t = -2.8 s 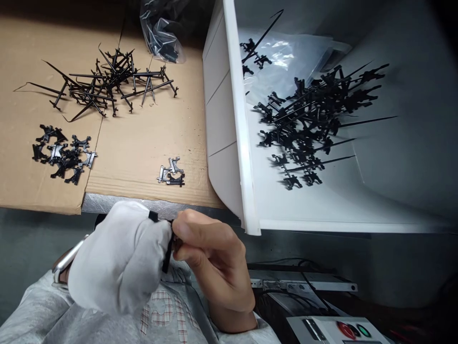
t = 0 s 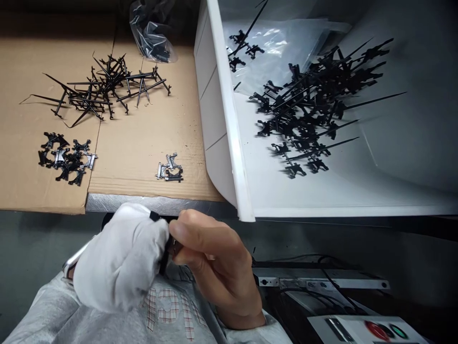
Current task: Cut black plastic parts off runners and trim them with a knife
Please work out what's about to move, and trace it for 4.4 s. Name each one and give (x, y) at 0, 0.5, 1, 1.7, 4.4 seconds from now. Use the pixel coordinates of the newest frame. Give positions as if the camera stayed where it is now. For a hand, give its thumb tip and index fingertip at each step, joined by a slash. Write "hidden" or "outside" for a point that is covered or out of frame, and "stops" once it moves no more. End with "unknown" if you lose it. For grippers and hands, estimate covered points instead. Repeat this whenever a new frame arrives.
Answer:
metal utility knife: (174, 247) (178, 242) (194, 224) (208, 213) (197, 224)
black plastic forked part: (165, 245) (167, 243) (173, 210) (177, 204) hidden
left hand: (187, 247)/(170, 260) (183, 242)/(161, 260) (170, 209)/(156, 243) (182, 204)/(147, 235) unknown
right hand: (162, 257)/(160, 229) (171, 247)/(166, 226) (196, 228)/(186, 198) (174, 211)/(177, 201) (196, 201)/(184, 178)

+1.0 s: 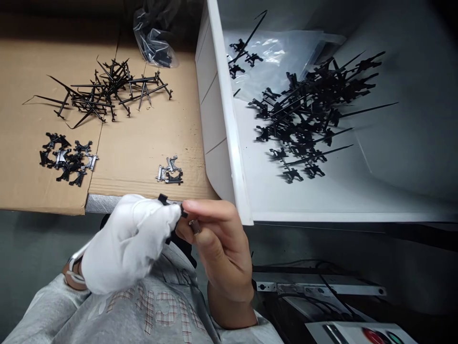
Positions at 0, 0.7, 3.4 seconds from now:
metal utility knife: (195, 226) (208, 216) (196, 227)
left hand: (171, 212)/(157, 244) (182, 206)/(147, 236) unknown
right hand: (196, 231)/(187, 201) (175, 213)/(178, 203) (196, 204)/(184, 181)

